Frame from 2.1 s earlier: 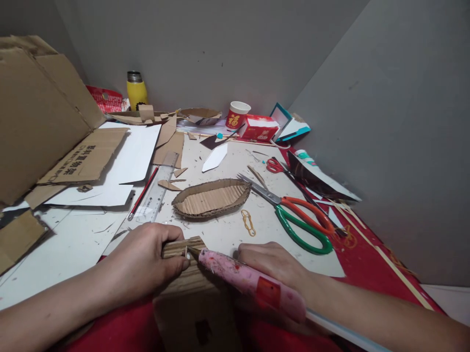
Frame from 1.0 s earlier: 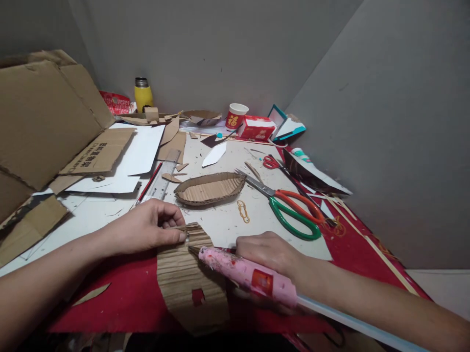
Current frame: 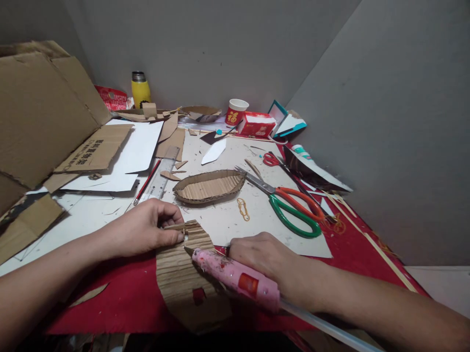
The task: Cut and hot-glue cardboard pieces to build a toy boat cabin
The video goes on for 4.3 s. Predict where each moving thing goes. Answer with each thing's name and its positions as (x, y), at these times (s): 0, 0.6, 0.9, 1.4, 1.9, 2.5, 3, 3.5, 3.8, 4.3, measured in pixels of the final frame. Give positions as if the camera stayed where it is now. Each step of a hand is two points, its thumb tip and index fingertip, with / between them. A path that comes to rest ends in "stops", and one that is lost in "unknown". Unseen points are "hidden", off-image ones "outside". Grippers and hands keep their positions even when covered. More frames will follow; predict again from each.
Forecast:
pink hot glue gun: (238, 277) (243, 277) (244, 273) (263, 261) (325, 189) (316, 197) (321, 202) stops
oval cardboard deck with square hole: (191, 277) (191, 278) (192, 278) (191, 276) (188, 270) (185, 263) (185, 261) (187, 266) (189, 268) (192, 272)
right hand: (240, 281)/(251, 280) (242, 279)/(254, 280) (241, 278)/(251, 279) (246, 274)/(253, 266) (311, 198)/(324, 198) (317, 206)/(318, 198) (258, 292)/(261, 289) (255, 259)/(258, 270) (236, 256)/(239, 265) (201, 249)/(206, 255)

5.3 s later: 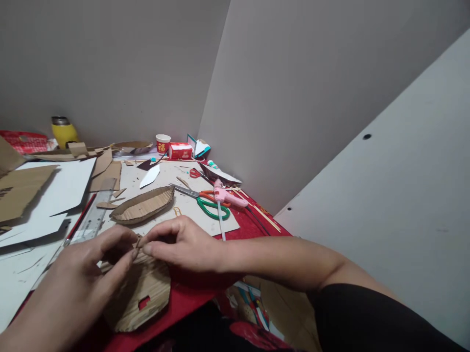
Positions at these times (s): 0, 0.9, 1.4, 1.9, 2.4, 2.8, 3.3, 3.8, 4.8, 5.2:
pink hot glue gun: (225, 196) (230, 189) (200, 250) (180, 254) (178, 255) (181, 256) (184, 259) (184, 259) (173, 268) (198, 218)
short toothpick piece: (140, 244) (126, 242) (126, 250) (126, 254) (125, 253) (126, 252) (128, 252) (127, 253) (126, 252) (125, 248)
left hand: (140, 255)/(135, 251) (123, 237)/(120, 247) (119, 253)/(124, 261) (115, 255)/(115, 267) (117, 253)/(118, 263) (117, 255)/(119, 262) (120, 255)/(121, 262) (120, 254)/(121, 263) (123, 253)/(119, 263) (119, 246)/(120, 253)
right hand: (147, 246)/(144, 252) (232, 205)/(227, 196) (185, 271)/(185, 263) (169, 272)/(178, 267) (167, 272)/(170, 268) (170, 272)/(171, 267) (172, 275)/(178, 272) (172, 273)/(179, 270) (162, 287)/(175, 279) (190, 227)/(189, 223)

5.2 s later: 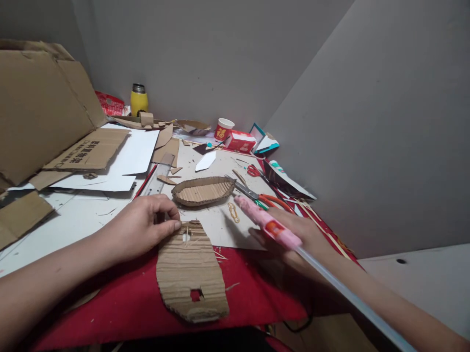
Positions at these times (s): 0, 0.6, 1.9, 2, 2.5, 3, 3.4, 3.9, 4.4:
pink hot glue gun: (267, 222) (253, 215) stops
short toothpick piece: (184, 226) (189, 228) (188, 234) (187, 234) (185, 235) (185, 235) (185, 236) (185, 238) (187, 240)
left hand: (180, 222)/(178, 229) (184, 227)/(185, 234) (180, 227)/(181, 228) (180, 229)/(182, 230) (175, 232)/(181, 239) (177, 235)/(178, 242) (179, 237)/(178, 242) stops
right hand: (255, 229)/(250, 223) (262, 219)/(257, 209) (201, 243)/(199, 247) (200, 243)/(198, 246) (195, 240)/(201, 248) (196, 239)/(204, 249) (194, 238)/(201, 249) (198, 245)/(202, 246) (195, 245)/(196, 239)

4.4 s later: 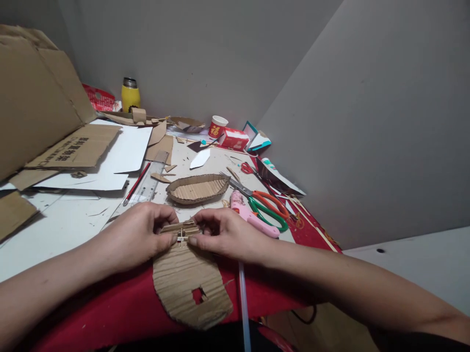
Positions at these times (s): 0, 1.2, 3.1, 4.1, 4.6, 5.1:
oval cardboard deck with square hole: (190, 276) (189, 274) hidden (168, 251) (167, 257) (165, 266)
short toothpick piece: hidden hidden hidden (223, 238) (218, 221) (198, 231)
right hand: (191, 244)/(191, 238) (191, 237)/(192, 234) (235, 285)/(243, 291) (223, 245)/(224, 244) (220, 225)/(222, 228) (195, 242)/(205, 239)

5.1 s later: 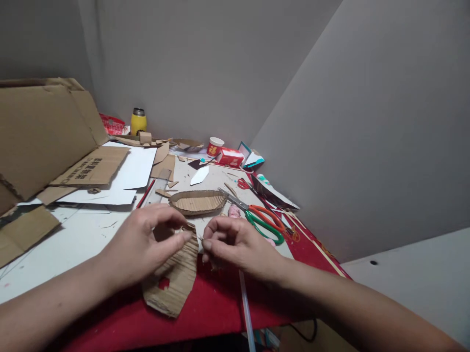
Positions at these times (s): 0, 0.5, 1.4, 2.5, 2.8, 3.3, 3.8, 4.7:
oval cardboard deck with square hole: (172, 273) (173, 272) (163, 265) (169, 268) (171, 268) (176, 269) (181, 269) (182, 272)
short toothpick piece: (201, 240) (193, 243) (192, 242) (181, 234) (180, 233) (179, 232) (180, 235) (182, 235)
left hand: (189, 232)/(186, 229) (197, 238)/(191, 253) unknown
right hand: (199, 248)/(207, 247) (194, 246)/(199, 247) (196, 243)/(196, 251) (189, 239)/(193, 245) stops

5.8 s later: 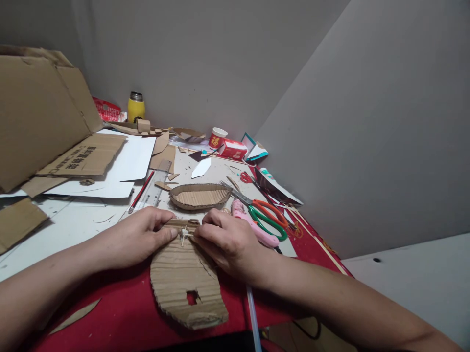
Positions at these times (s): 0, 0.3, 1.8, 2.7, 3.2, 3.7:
oval cardboard deck with square hole: (186, 276) (186, 277) (193, 279) stops
left hand: (186, 232)/(190, 239) (185, 229)/(192, 237) (189, 233)/(192, 242) (188, 241)/(190, 245) (195, 242)/(192, 232) (190, 247)/(193, 238)
right hand: (198, 236)/(201, 243) (198, 235)/(201, 244) (200, 227)/(206, 216) (195, 240)/(202, 214) (195, 237)/(203, 214) (194, 243)/(202, 217)

